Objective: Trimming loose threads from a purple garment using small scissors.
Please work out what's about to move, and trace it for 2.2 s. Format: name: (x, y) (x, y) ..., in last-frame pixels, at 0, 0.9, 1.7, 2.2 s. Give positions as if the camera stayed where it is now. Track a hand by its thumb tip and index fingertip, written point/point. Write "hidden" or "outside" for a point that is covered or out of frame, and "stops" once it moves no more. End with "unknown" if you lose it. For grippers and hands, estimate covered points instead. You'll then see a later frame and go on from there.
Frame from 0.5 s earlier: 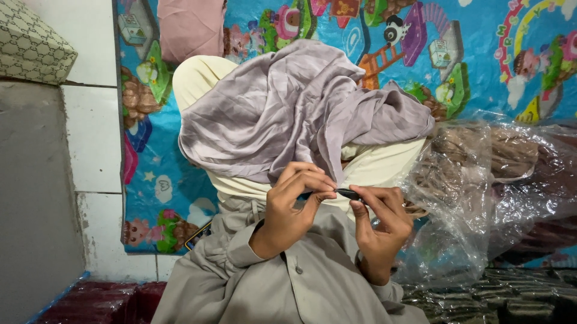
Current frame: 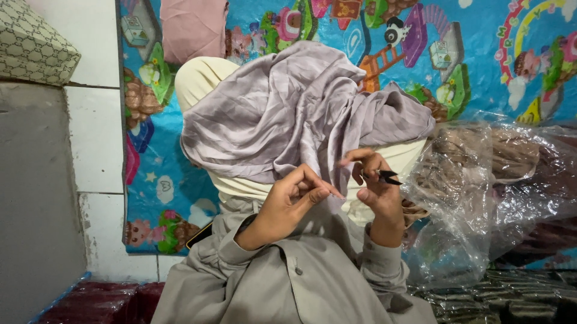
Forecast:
light purple satin garment: (299, 117) (313, 124) (309, 125) (307, 125)
small black thread scissors: (383, 176) (439, 211) (438, 222) (414, 215)
left hand: (326, 189)/(324, 190) (343, 219)/(344, 205) (335, 212)/(306, 201) (332, 205)/(297, 200)
right hand: (360, 194)/(375, 182) (404, 202)/(421, 223) (390, 210)/(412, 226) (378, 201)/(401, 223)

